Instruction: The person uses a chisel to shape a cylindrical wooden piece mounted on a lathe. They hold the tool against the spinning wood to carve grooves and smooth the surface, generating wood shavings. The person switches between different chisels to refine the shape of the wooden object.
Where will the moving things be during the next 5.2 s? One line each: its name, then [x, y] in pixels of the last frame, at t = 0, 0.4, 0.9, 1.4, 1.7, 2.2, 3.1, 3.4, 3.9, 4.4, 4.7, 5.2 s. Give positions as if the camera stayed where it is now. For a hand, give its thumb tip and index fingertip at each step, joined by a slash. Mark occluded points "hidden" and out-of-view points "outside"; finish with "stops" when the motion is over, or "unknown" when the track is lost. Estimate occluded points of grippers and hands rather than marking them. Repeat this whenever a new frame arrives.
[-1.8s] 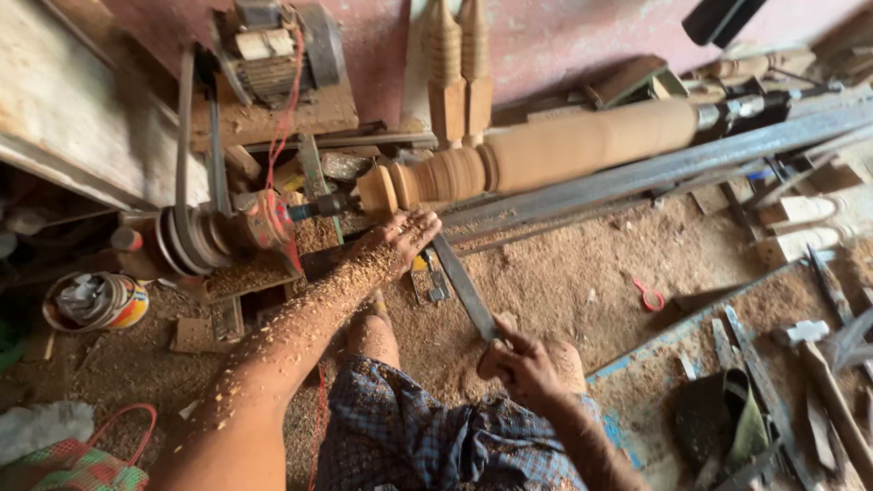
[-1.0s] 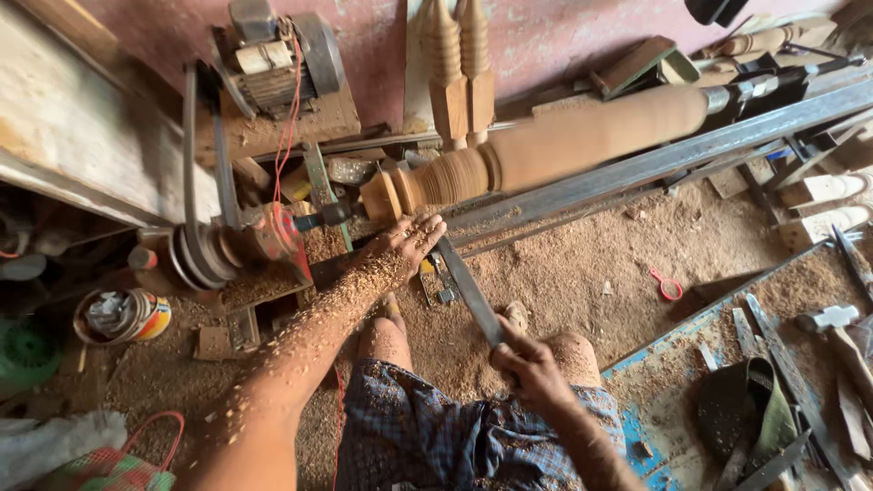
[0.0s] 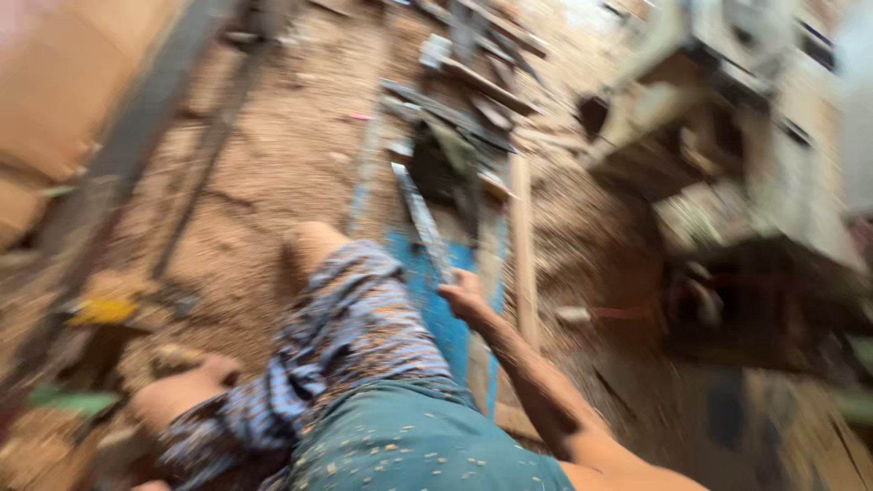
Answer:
long flat steel chisel: [424, 226] [490, 296] [490, 307] stops
wide chisel with wooden handle: hidden hidden [589, 284] [626, 295] [543, 314] [408, 364] [358, 421] [368, 405] [344, 373] [272, 307] [276, 286] [281, 278]
left hand: [271, 392]/[240, 368] [297, 367]/[268, 345] [323, 345]/[298, 321] [310, 337]/[285, 313] [432, 331]/[430, 299] [381, 360]/[370, 326] [304, 400]/[327, 387] [341, 401]/[344, 379] [309, 357]/[300, 336] [249, 304]/[215, 273] [256, 278]/[244, 243] [260, 271]/[252, 236]
right hand: [443, 291]/[445, 284] [503, 344]/[518, 349] [599, 309]/[605, 294] [631, 346]/[632, 345] [530, 363]/[543, 357] [425, 409]/[427, 383] [391, 455]/[367, 443] [396, 449]/[361, 438] [378, 429]/[364, 423] [303, 334]/[296, 314] [280, 309]/[278, 276] [282, 303]/[280, 269]

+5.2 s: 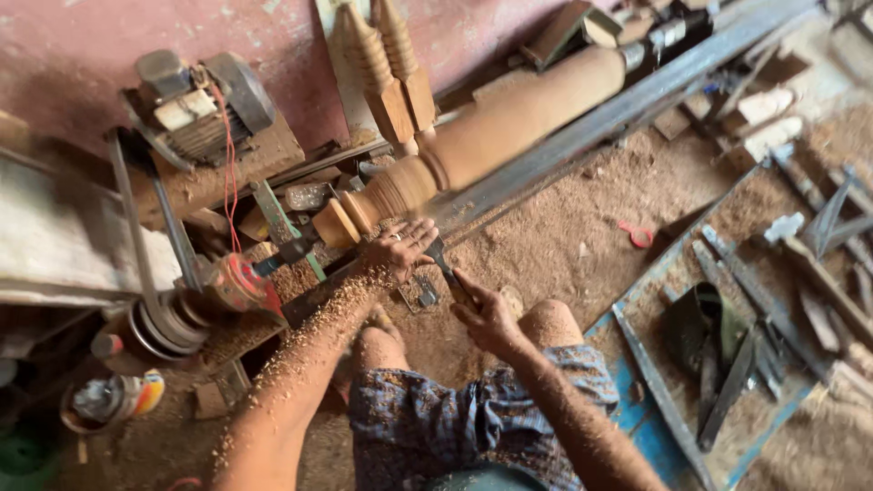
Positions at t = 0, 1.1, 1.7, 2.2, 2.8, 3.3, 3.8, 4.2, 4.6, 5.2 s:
wide chisel with wooden handle: [452, 277] [468, 264] [489, 245] [480, 252] [482, 251] [473, 261] [452, 268] [448, 274] [436, 278] [436, 281]
left hand: [431, 261]/[433, 227] [441, 251]/[442, 219] [461, 233]/[455, 204] [453, 236]/[457, 211] [441, 238]/[456, 219] [445, 253]/[450, 220] [424, 249]/[427, 219] [427, 249]/[427, 224] [421, 231]/[418, 223] [422, 235]/[415, 224]
right hand: [454, 306]/[457, 271] [478, 291]/[472, 264] [504, 269]/[491, 241] [490, 271]/[486, 244] [494, 271]/[489, 242] [483, 285]/[479, 253] [458, 295]/[457, 259] [451, 306]/[455, 266] [438, 313]/[443, 269] [437, 312]/[443, 268]

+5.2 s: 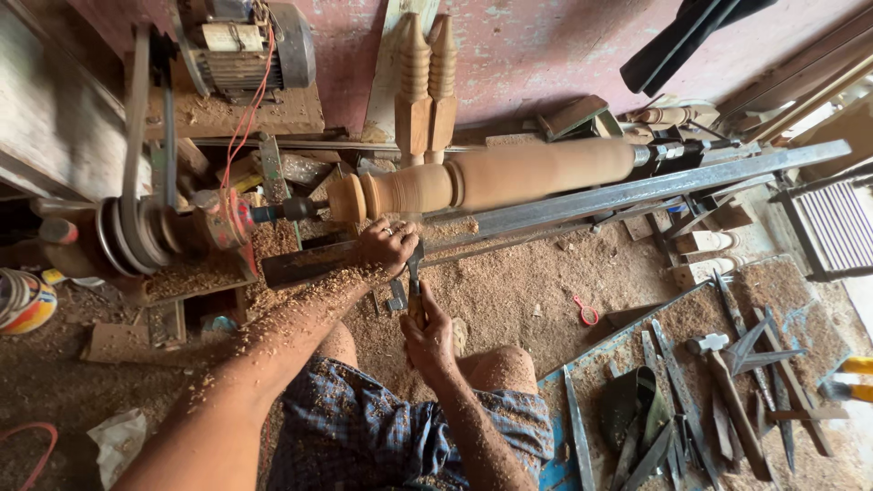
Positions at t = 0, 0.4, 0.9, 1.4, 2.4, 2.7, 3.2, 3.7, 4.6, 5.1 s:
wide chisel with wooden handle: [415, 291] [404, 297] [404, 293] [395, 297] [413, 271] [416, 273] [394, 291] [402, 286] [406, 282] [412, 284]
left hand: [416, 242]/[414, 230] [380, 272]/[389, 249] [366, 256]/[387, 245] [365, 265]/[379, 245] [349, 281]/[374, 241] [353, 262]/[377, 241] [356, 281]/[373, 246] [369, 262]/[401, 233] [375, 252]/[409, 227] [373, 242]/[418, 222]
right hand: [408, 320]/[429, 280] [400, 331]/[415, 292] [402, 327]/[415, 288] [392, 329]/[405, 291] [434, 296]/[421, 268] [433, 295]/[420, 268] [391, 329]/[395, 289] [402, 323]/[416, 285] [400, 322]/[418, 283] [403, 317]/[424, 279]

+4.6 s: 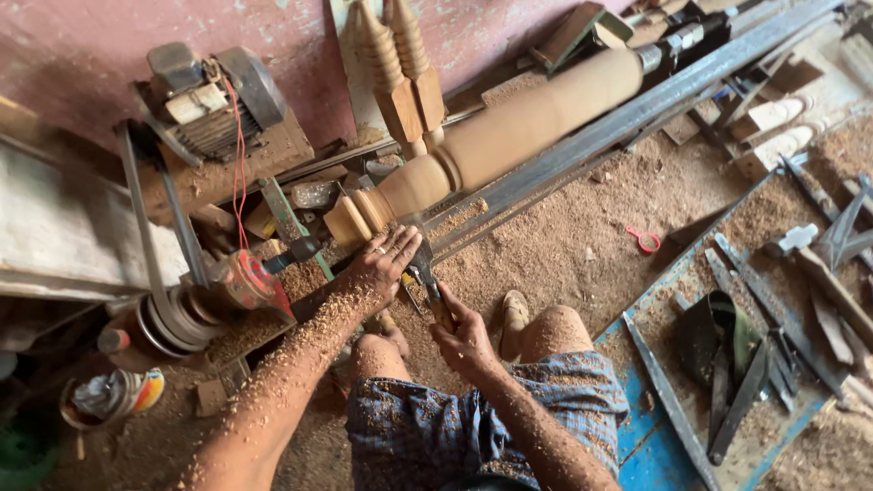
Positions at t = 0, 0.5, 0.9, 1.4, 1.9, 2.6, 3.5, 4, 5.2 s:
wide chisel with wooden handle: [431, 289] [461, 282] [472, 277] [474, 275] [477, 275] [507, 276] [551, 236] [577, 207] outside
left hand: [393, 269]/[415, 234] [386, 261]/[422, 228] [392, 270]/[426, 232] [396, 273]/[429, 229] [399, 276]/[433, 229] [408, 274]/[445, 224] [432, 251]/[453, 212] [439, 244]/[461, 213] [459, 380]/[461, 359]
right hand: [437, 331]/[443, 285] [438, 325]/[448, 281] [451, 326]/[456, 282] [454, 325]/[459, 283] [463, 322]/[469, 280] [478, 315]/[478, 276] [507, 284]/[496, 250] [533, 263]/[515, 234] [766, 441]/[766, 441]

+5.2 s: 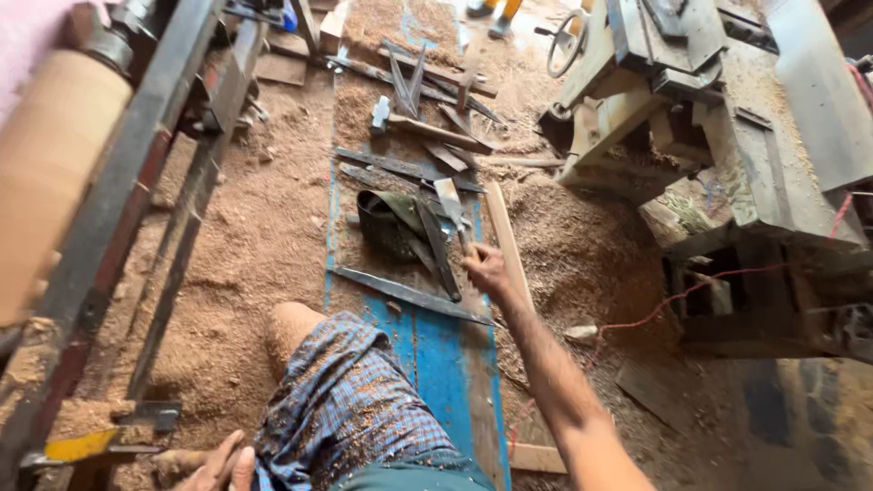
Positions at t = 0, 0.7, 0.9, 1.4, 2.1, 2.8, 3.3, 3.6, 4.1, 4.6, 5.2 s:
wide chisel with wooden handle: [458, 222] [464, 133] [464, 133] [464, 133] [464, 133] [464, 148] [440, 161] stops
narrow flat steel chisel: [382, 181] [382, 181] [382, 181] [382, 181] [382, 181] [382, 181] [382, 181] [422, 176] [378, 365] [286, 450] outside
dark green sanding belt: [396, 225] [396, 225] [396, 225] [391, 209] [362, 223] stops
dark metal calipers: [435, 255] [435, 227] [405, 255] stops
left hand: [246, 447]/[236, 426] [247, 416]/[229, 403] [241, 405]/[223, 392] [224, 395]/[207, 381] [185, 348]/[162, 333] [258, 412]/[242, 393] [256, 412]/[237, 395] [266, 395]/[245, 377] [348, 372]/[341, 344] [217, 390]/[243, 354] outside
right hand: [465, 261]/[466, 260] [429, 249]/[437, 233] [433, 242]/[434, 238] [412, 208]/[416, 188] [446, 260]/[453, 250] [487, 179]/[488, 169] [448, 199]/[451, 195] [444, 204]/[445, 211] [397, 353]/[389, 365] [287, 422]/[267, 395] [267, 472]/[252, 483]

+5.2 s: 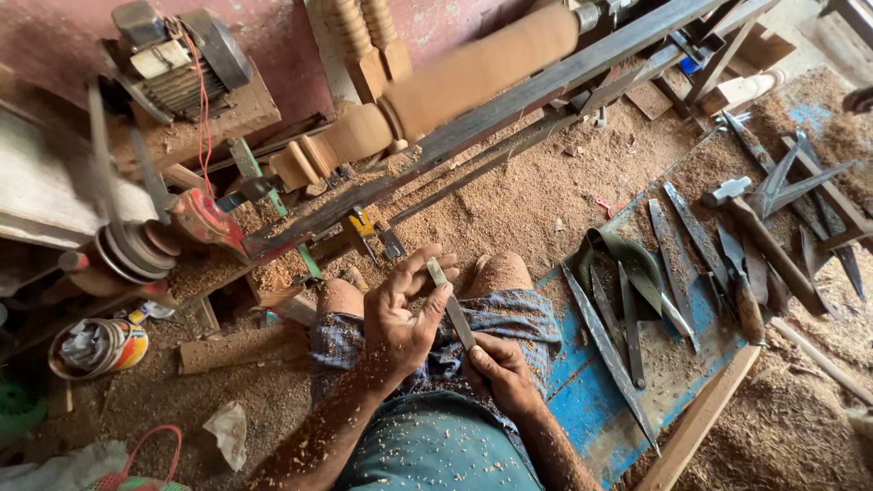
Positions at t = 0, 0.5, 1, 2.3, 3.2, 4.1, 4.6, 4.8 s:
narrow flat steel chisel: [453, 308] [409, 312] [342, 261] [338, 144] [346, 154] [340, 149] [357, 195] [358, 192]
left hand: [445, 286]/[437, 246] [417, 274]/[413, 259] [350, 240]/[356, 237] [355, 228]/[359, 179] [358, 201]/[366, 183] [353, 212]/[362, 171] [357, 200]/[372, 177] [358, 202]/[378, 177]
right hand: [475, 348]/[456, 344] [460, 342]/[445, 328] [423, 317]/[421, 282] [393, 219]/[385, 200] [398, 219]/[389, 204] [391, 224]/[388, 208] [383, 232]/[384, 213] [381, 226]/[383, 205]

